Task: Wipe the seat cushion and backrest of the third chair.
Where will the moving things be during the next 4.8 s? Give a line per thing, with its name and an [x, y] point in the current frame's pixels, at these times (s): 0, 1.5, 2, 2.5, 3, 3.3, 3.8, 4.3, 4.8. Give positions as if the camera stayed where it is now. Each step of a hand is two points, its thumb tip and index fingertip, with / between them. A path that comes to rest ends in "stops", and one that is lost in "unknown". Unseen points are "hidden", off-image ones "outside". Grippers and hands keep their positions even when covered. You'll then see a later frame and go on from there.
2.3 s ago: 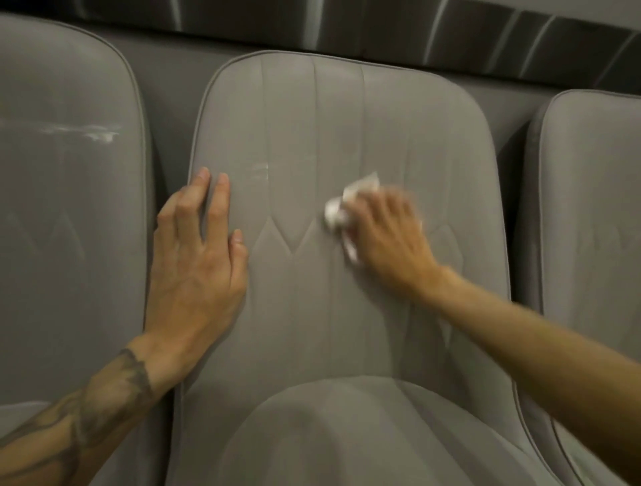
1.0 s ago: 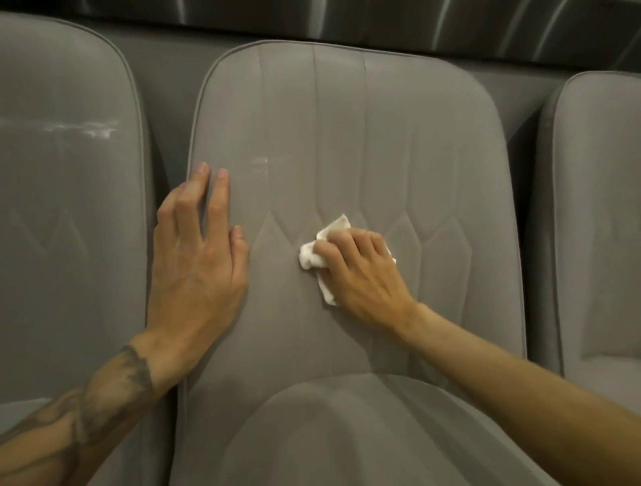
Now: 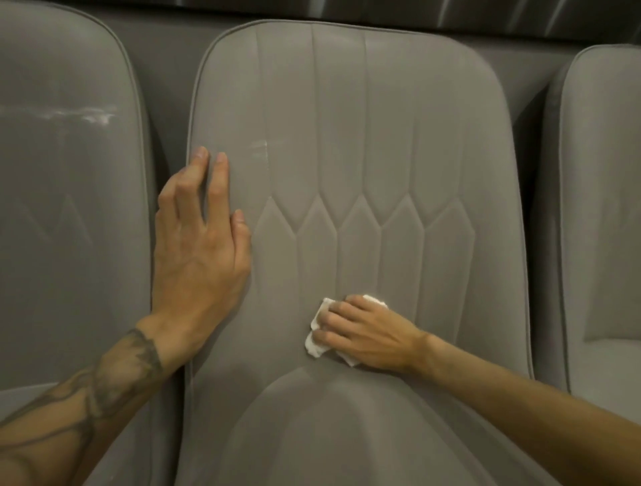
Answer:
crumpled white wipe: [320, 326] [265, 169] [280, 297] [279, 317] [272, 321] [249, 94] [198, 25] [188, 36] [183, 178]
left hand: [231, 212]/[211, 158] [226, 212]/[208, 157] [219, 211]/[207, 159] [218, 211]/[208, 158] [219, 212]/[206, 158] [176, 209]/[160, 148] [165, 229]/[157, 176] [146, 231]/[138, 173] [142, 228]/[136, 172]
right hand: [332, 337]/[316, 330] [271, 174]/[270, 152] [282, 301]/[276, 285] [291, 321]/[276, 311] [282, 320]/[267, 307] [248, 101]/[261, 88] [191, 24]/[211, 8] [189, 44]/[205, 25] [191, 188]/[192, 171]

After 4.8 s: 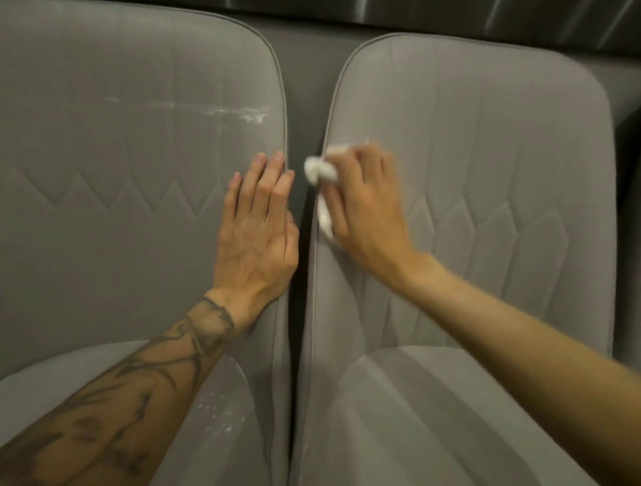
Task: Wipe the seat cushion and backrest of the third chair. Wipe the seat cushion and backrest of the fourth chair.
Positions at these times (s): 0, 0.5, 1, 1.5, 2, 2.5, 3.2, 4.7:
crumpled white wipe: [322, 173] [306, 289] outside outside [282, 480] outside outside [137, 391]
left hand: [280, 214]/[282, 165] [279, 212]/[284, 170] [254, 357]/[261, 313] [220, 447]/[231, 426] outside/[222, 483] outside/[220, 476] outside/[46, 476] outside
right hand: [331, 183]/[329, 167] [315, 296]/[308, 281] outside outside outside/[303, 474] outside outside [131, 404]/[152, 390]

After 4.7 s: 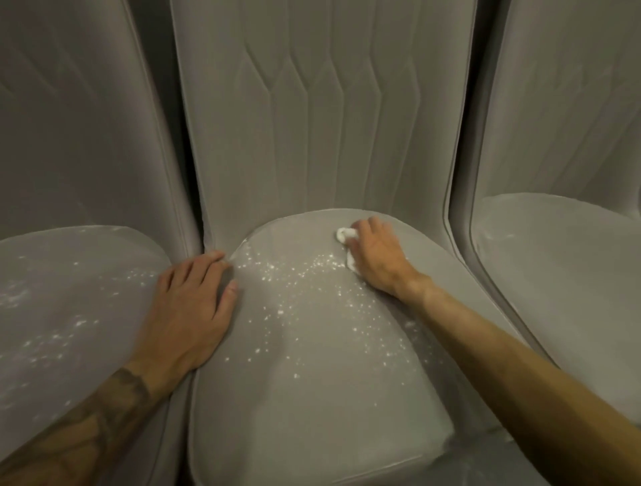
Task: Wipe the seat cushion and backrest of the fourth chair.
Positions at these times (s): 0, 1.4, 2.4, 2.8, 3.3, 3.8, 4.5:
crumpled white wipe: [348, 236] [326, 245] [405, 247] [412, 271] [426, 277] [437, 286] [447, 316]
right hand: [353, 243]/[354, 236] [333, 247]/[338, 241] [409, 249]/[414, 242] [418, 273]/[422, 265] [434, 284]/[439, 276] [443, 294]/[449, 286] [452, 324]/[457, 320]

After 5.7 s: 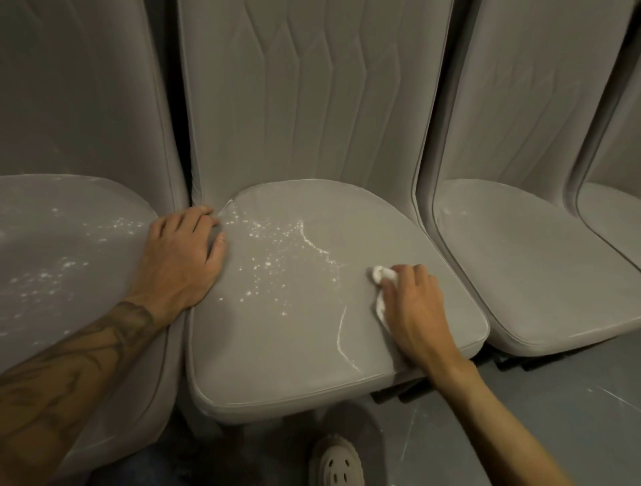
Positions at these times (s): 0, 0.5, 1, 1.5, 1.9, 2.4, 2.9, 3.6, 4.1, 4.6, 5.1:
crumpled white wipe: [384, 277] [376, 237] [332, 220] [289, 219] [281, 209] [245, 213] [241, 220] [219, 233] [221, 259] [220, 274] [245, 221]
left hand: [218, 237]/[212, 227] [218, 237]/[213, 228] [218, 237]/[214, 230] [219, 237]/[214, 229] [218, 238]/[214, 228] [214, 234]/[212, 230] [197, 250]/[196, 243] [188, 256]/[195, 242] [186, 257]/[192, 234] [180, 264]/[189, 234] [181, 260]/[191, 235]
right hand: [389, 281]/[394, 278] [381, 242]/[384, 236] [336, 222]/[341, 218] [293, 219]/[296, 215] [285, 209]/[288, 207] [250, 213]/[254, 207] [248, 220]/[251, 216] [223, 234]/[223, 229] [224, 259]/[220, 254] [225, 272]/[218, 269] [250, 222]/[249, 215]

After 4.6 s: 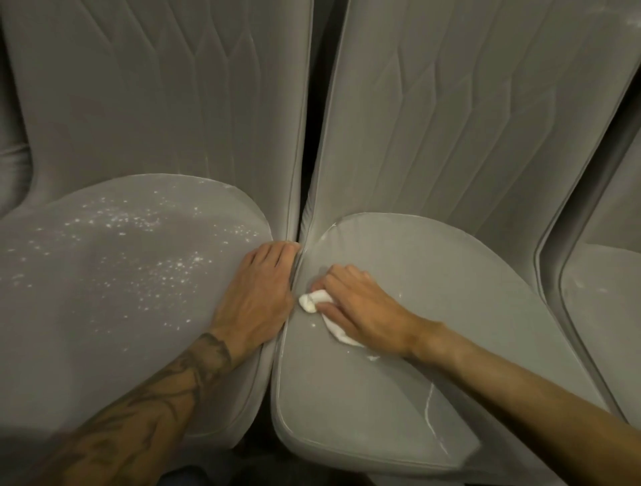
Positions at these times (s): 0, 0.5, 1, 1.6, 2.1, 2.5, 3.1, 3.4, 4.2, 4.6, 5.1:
crumpled white wipe: [317, 301] [345, 250] [388, 257] [390, 301] [416, 300] [438, 297] [440, 347] [390, 373] [376, 375] [382, 376] [349, 362]
left hand: [283, 281]/[294, 253] [284, 277]/[295, 254] [292, 272]/[295, 260] [295, 273]/[297, 260] [294, 273]/[297, 261] [295, 274]/[297, 261] [296, 274]/[296, 263] [295, 274]/[294, 264] [290, 318]/[286, 299] [270, 351]/[266, 339] [265, 348]/[262, 343]
right hand: [322, 300]/[315, 294] [350, 252]/[350, 244] [389, 259]/[390, 253] [395, 304]/[390, 297] [418, 302]/[415, 300] [440, 302]/[438, 298] [449, 354]/[449, 338] [398, 383]/[400, 371] [390, 383]/[391, 378] [390, 383]/[394, 379] [355, 374]/[355, 360]

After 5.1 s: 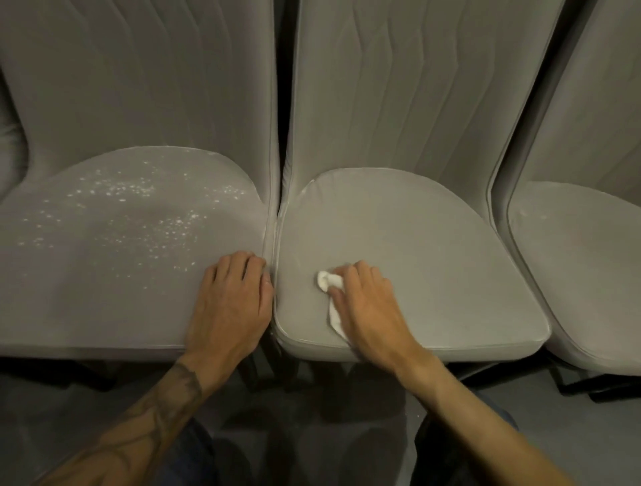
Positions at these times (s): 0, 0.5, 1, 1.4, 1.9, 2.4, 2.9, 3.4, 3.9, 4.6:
crumpled white wipe: [330, 283] [311, 242] [289, 213] [285, 254] [286, 281] [275, 301] [297, 329] [314, 340] [415, 346] [521, 327]
left hand: [261, 275]/[258, 274] [260, 279]/[259, 273] [258, 279]/[259, 273] [257, 277]/[259, 275] [255, 276]/[259, 273] [255, 273]/[257, 270] [259, 276]/[257, 273] [263, 274]/[259, 273] [262, 276]/[257, 275] [255, 289]/[243, 277]
right hand: [336, 290]/[335, 282] [317, 245]/[317, 236] [294, 213]/[296, 206] [287, 253]/[287, 248] [288, 283]/[289, 273] [275, 303]/[283, 292] [301, 333]/[305, 322] [314, 344]/[318, 335] [411, 351]/[406, 340] [520, 329]/[519, 328]

